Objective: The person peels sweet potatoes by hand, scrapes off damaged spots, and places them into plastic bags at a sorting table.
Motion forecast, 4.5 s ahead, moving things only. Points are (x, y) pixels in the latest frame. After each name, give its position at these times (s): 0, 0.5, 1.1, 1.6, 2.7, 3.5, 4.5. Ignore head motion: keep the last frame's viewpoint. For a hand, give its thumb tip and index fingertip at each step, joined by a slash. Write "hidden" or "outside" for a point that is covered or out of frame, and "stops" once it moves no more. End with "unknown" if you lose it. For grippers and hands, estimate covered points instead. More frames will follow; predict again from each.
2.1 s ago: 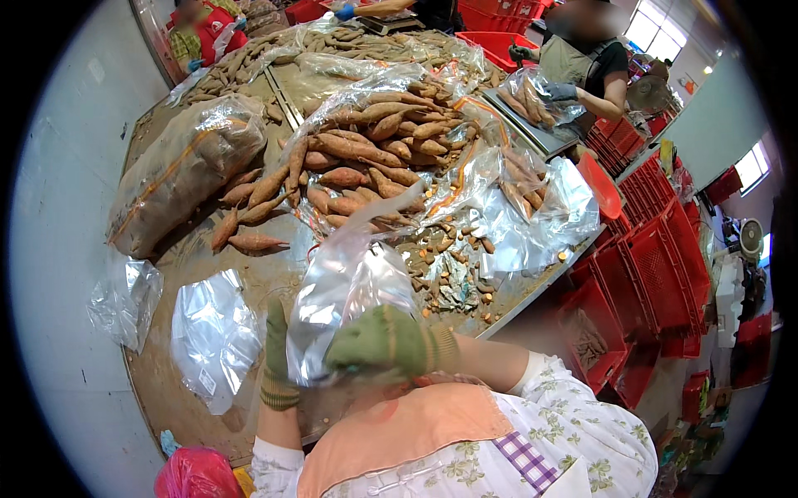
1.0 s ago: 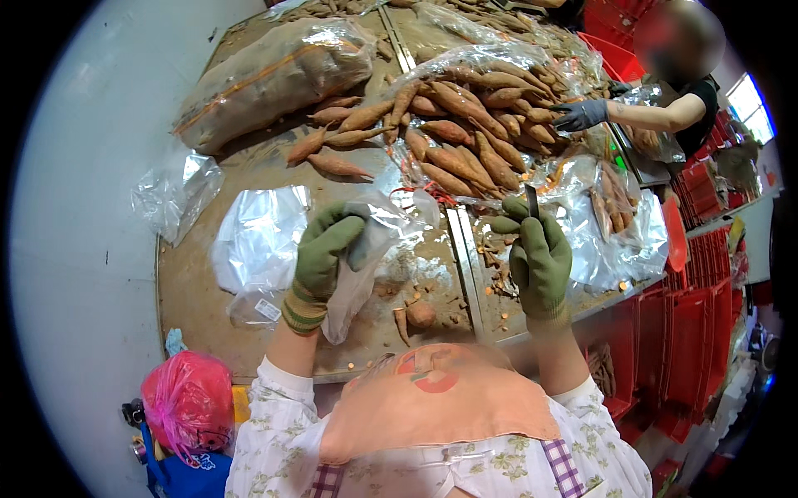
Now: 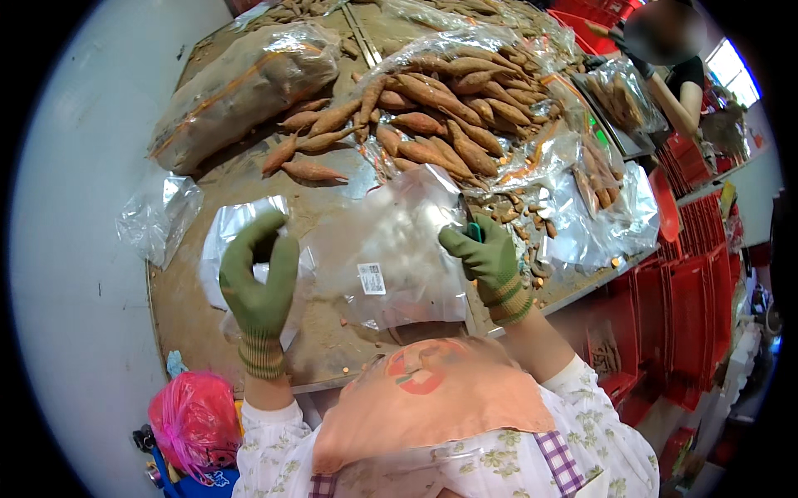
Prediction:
clear plastic bag with label: (389, 255) (387, 267) (400, 258) (401, 274) (405, 282) (384, 262) (390, 245)
small green-handled knife: (473, 227) (448, 254) (479, 240) (509, 223) (484, 226) hidden hidden
left hand: (295, 245)/(286, 224) (343, 274)/(343, 272) (396, 274)/(363, 223) (338, 279)/(344, 265) (336, 296)/(354, 263) (343, 274)/(346, 269) (366, 262)/(362, 223)
right hand: (436, 235)/(443, 239) (430, 255)/(428, 268) (458, 246)/(454, 256) (494, 224)/(493, 213) (465, 245)/(454, 234) (422, 254)/(409, 240) (432, 252)/(419, 243)

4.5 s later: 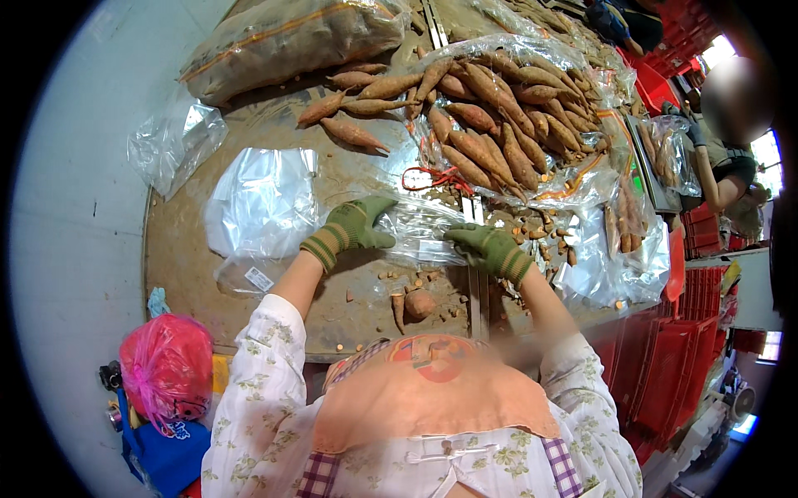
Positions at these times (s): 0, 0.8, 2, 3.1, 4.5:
reddish tapered sweet potato: (353, 136) (357, 145) (461, 262) (470, 282) (436, 256)
left hand: (390, 241)/(395, 201) (353, 144)/(362, 122) (460, 289)/(462, 251) (438, 270)/(461, 255) (422, 276)/(430, 227)
right hand: (458, 249)/(447, 237) (455, 273)/(440, 250) (498, 288)/(497, 281) (522, 283)/(516, 262) (527, 296)/(520, 291)

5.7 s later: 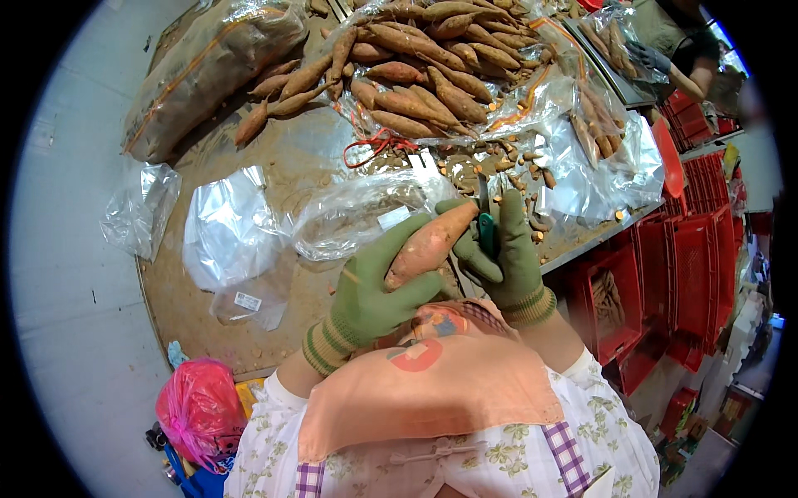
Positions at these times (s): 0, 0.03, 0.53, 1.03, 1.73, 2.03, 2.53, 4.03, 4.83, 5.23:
small green-handled knife: (485, 222) (489, 220) (469, 248) (447, 263) (448, 264) (459, 254) (459, 253) (456, 255) (466, 243) (481, 243)
reddish tapered sweet potato: (429, 245) (426, 245) (428, 247) (424, 249) (424, 251) (424, 251) (424, 251) (424, 252) (426, 249) (404, 237)
left hand: (435, 281)/(427, 219) (432, 281)/(422, 219) (435, 282)/(423, 222) (429, 283)/(416, 226) (429, 285)/(414, 223) (431, 284)/(415, 224) (429, 286)/(412, 224) (430, 286)/(413, 224) (432, 289)/(414, 222) (415, 273)/(391, 214)
right hand: (498, 203)/(452, 217) (508, 197)/(456, 214) (469, 265)/(463, 252) (454, 299)/(448, 269) (460, 290)/(454, 269) (461, 286)/(461, 265) (464, 282)/(464, 265) (462, 288)/(466, 273) (476, 261)/(465, 255) (481, 259)/(474, 254)

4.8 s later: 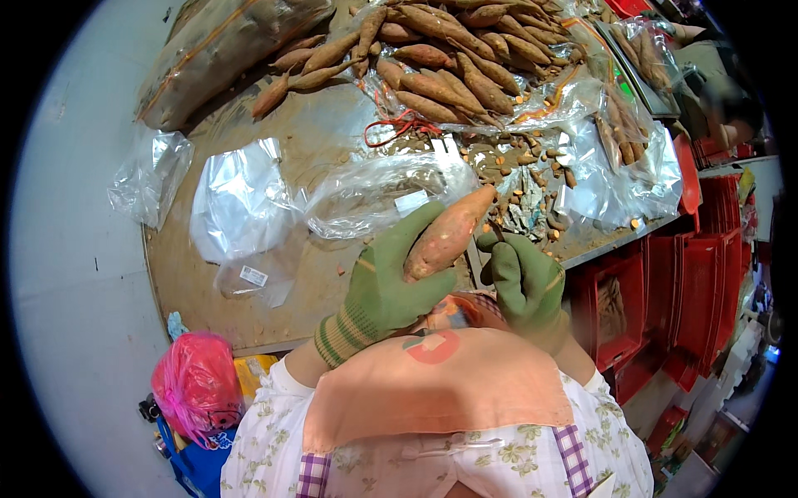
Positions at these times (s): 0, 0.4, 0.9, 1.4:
small green-handled knife: (487, 233) (502, 235) (454, 264) (453, 266)
reddish tapered sweet potato: (446, 235) (425, 221) (446, 232) (448, 233)
left hand: (450, 277)/(437, 207) (433, 259)/(412, 196) (452, 274)/(437, 203) (450, 274)/(437, 205)
right hand: (497, 253)/(486, 246) (500, 251)/(493, 245) (465, 282)/(460, 267) (466, 287)/(468, 273)

